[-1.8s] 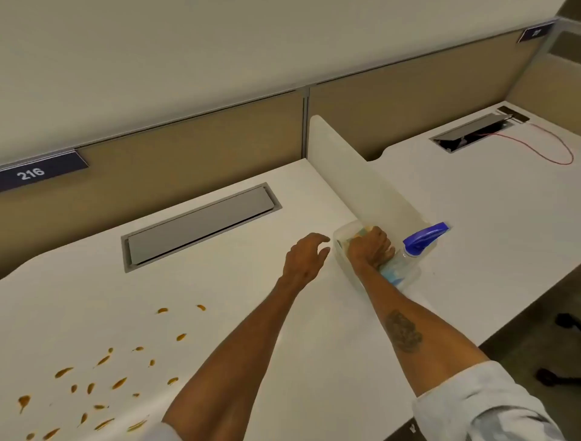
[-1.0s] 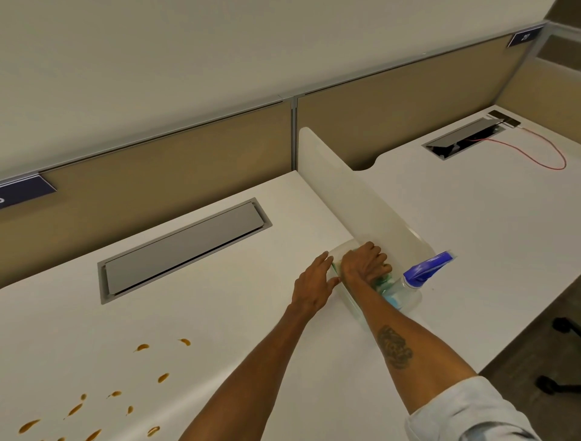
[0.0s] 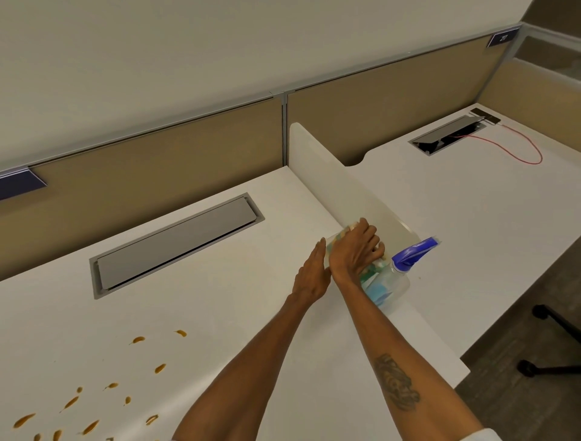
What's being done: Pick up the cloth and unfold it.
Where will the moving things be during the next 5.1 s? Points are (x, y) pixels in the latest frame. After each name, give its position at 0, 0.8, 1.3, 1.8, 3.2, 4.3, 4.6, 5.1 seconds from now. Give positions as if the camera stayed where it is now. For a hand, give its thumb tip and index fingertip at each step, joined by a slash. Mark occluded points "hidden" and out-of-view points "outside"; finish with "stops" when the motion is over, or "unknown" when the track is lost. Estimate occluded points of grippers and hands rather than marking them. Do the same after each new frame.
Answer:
green and yellow striped cloth: (354, 249) (294, 238) (241, 270) (204, 312) (185, 375) (212, 300) (209, 319) (231, 312)
left hand: (335, 261)/(323, 241) (273, 239)/(271, 227) (198, 257)/(214, 257) (165, 293)/(182, 292) (176, 346)/(185, 342) (189, 302)/(215, 291) (193, 292)/(208, 283) (204, 271)/(219, 274)
right hand: (352, 231)/(361, 226) (315, 204)/(321, 201) (268, 229)/(263, 236) (233, 275)/(234, 272) (253, 315)/(252, 324) (203, 302)/(217, 277) (219, 311)/(207, 285) (338, 309)/(360, 299)

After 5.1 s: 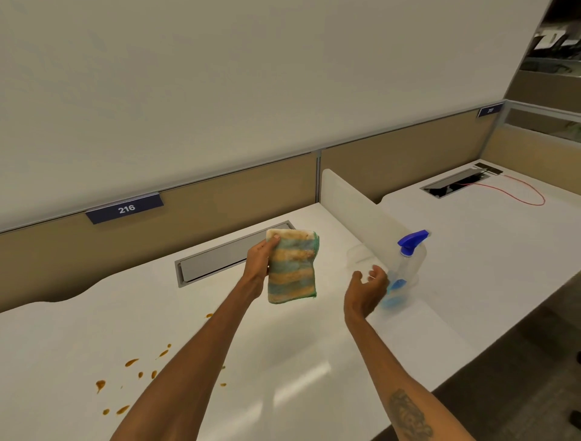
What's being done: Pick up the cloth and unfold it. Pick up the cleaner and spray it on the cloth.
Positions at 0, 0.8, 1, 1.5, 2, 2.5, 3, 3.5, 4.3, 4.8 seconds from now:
green and yellow striped cloth: (292, 266) (304, 264) (301, 262) (289, 246) (241, 240) (163, 249) (113, 258) (100, 263) (92, 254) (84, 249)
clear spray bottle with blue nozzle: (401, 271) (400, 273) (401, 269) (379, 236) (294, 268) (223, 290) (193, 303) (178, 316) (169, 331) (177, 332)
left hand: (279, 236)/(285, 243) (292, 235)/(298, 242) (290, 233)/(295, 239) (276, 214)/(284, 225) (217, 210)/(228, 217) (140, 214)/(156, 222) (82, 223)/(104, 232) (60, 230)/(84, 238) (46, 225)/(69, 230) (36, 220)/(59, 225)
right hand: (361, 274)/(377, 269) (399, 249)/(424, 245) (401, 243)/(428, 236) (375, 197)/(390, 191) (275, 224)/(275, 219) (176, 254)/(183, 246) (138, 256)/(150, 261) (126, 267)/(136, 271) (108, 292)/(122, 299) (110, 302)/(125, 305)

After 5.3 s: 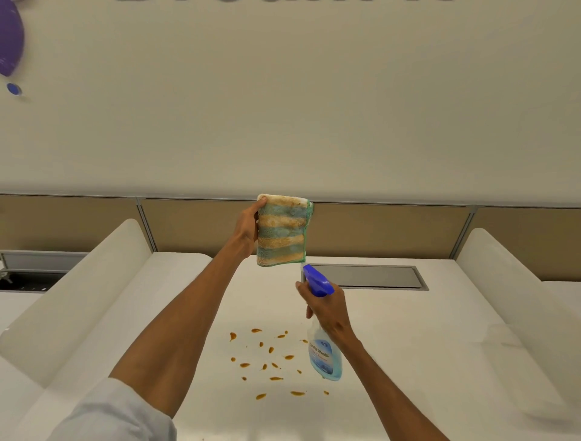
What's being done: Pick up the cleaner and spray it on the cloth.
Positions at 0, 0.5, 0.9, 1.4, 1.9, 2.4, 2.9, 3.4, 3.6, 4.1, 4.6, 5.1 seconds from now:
green and yellow striped cloth: (282, 230) (281, 231) (282, 235) (284, 238) (292, 242) (304, 245) (322, 250) (360, 263) (376, 270) (433, 308) (461, 330) (460, 329)
clear spray bottle with blue nozzle: (322, 328) (326, 342) (322, 334) (315, 331) (327, 324) (341, 327) (357, 322) (390, 336) (404, 341) (480, 369) (576, 411) outside
left hand: (266, 201)/(274, 208) (262, 203)/(271, 209) (264, 206)/(272, 213) (267, 210)/(275, 217) (275, 214)/(283, 220) (288, 216)/(295, 224) (309, 221)/(316, 228) (348, 232)/(353, 240) (363, 238)/(369, 245) (425, 274)/(429, 282) (450, 294)/(453, 303) (446, 293)/(450, 302)
right hand: (300, 284)/(305, 290) (299, 293)/(305, 297) (303, 283)/(307, 289) (293, 284)/(299, 286) (311, 275)/(315, 281) (330, 273)/(333, 279) (348, 271)/(353, 278) (385, 286)/(387, 290) (407, 294)/(410, 297) (495, 339)/(517, 332) outside outside

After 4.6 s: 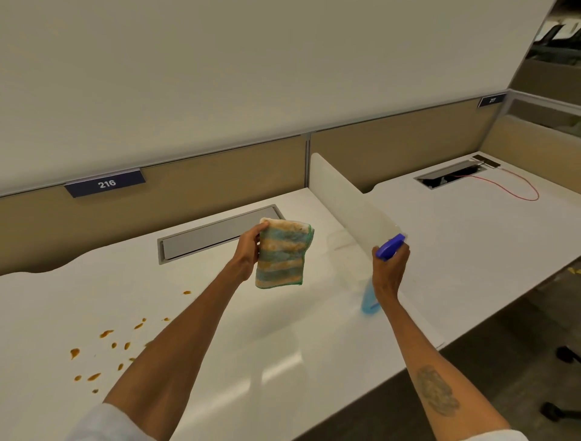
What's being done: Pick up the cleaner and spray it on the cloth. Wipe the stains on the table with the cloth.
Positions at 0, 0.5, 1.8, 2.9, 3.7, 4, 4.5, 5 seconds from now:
green and yellow striped cloth: (283, 254) (284, 253) (173, 286) (137, 349) (207, 329) (226, 300) (212, 306) (218, 304)
clear spray bottle with blue nozzle: (379, 278) (384, 273) (370, 291) (370, 291) (370, 291) (370, 291) hidden hidden
left hand: (267, 225)/(274, 232) (267, 225)/(273, 231) (147, 254)/(164, 262) (109, 316)/(134, 319) (52, 351)/(60, 347) (47, 373)/(31, 362) (54, 375)/(34, 367) (53, 374)/(34, 365)
right hand: (372, 250)/(395, 241) (377, 246)/(405, 239) (208, 278)/(198, 282) (145, 332)/(135, 338) (208, 314)/(209, 311) (217, 296)/(227, 292) (190, 293)/(212, 282) (197, 303)/(215, 283)

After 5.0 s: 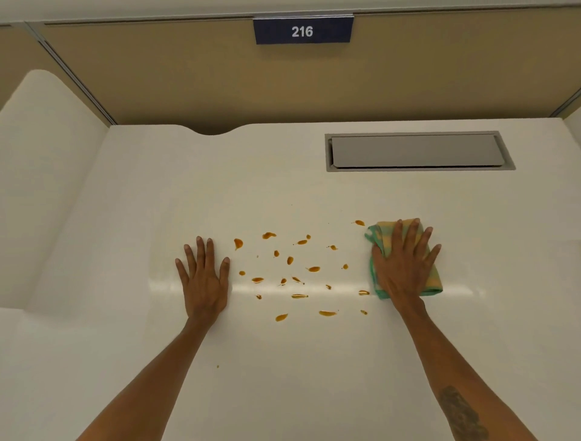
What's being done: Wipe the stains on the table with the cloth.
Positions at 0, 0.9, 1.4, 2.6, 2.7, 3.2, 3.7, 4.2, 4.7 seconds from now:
green and yellow striped cloth: (403, 258) (392, 251) (312, 260) (306, 238) (292, 227) (258, 289) (271, 257) (284, 344) (240, 364)
left hand: (223, 261)/(205, 242) (225, 260)/(208, 239) (224, 260)/(206, 240) (214, 261)/(203, 240) (214, 261)/(203, 240) (211, 270)/(206, 246) (207, 274)/(204, 249) (195, 302)/(196, 276) (195, 300)/(197, 276)
right hand: (377, 246)/(402, 228) (366, 243)/(368, 216) (292, 268)/(283, 242) (287, 232)/(287, 208) (267, 223)/(267, 201) (239, 297)/(226, 274) (242, 266)/(244, 238) (261, 354)/(248, 327) (221, 383)/(205, 362)

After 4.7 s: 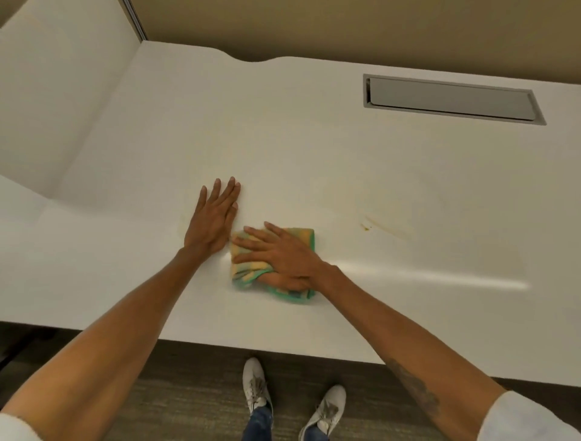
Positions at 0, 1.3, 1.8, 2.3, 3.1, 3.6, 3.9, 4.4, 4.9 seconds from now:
green and yellow striped cloth: (275, 263) (407, 225) (364, 305) (415, 227) (419, 185) (456, 254) (448, 182) (367, 141) (386, 163)
left hand: (231, 203)/(234, 183) (248, 204)/(240, 184) (251, 205)/(244, 185) (253, 205)/(247, 186) (263, 204)/(263, 182) stops
right hand: (256, 276)/(240, 258) (380, 219)/(377, 198) (350, 313)/(336, 286) (389, 219)/(388, 198) (398, 171)/(403, 160) (438, 234)/(447, 218) (437, 165)/(455, 162) (345, 129)/(351, 118) (365, 162)/(355, 145)

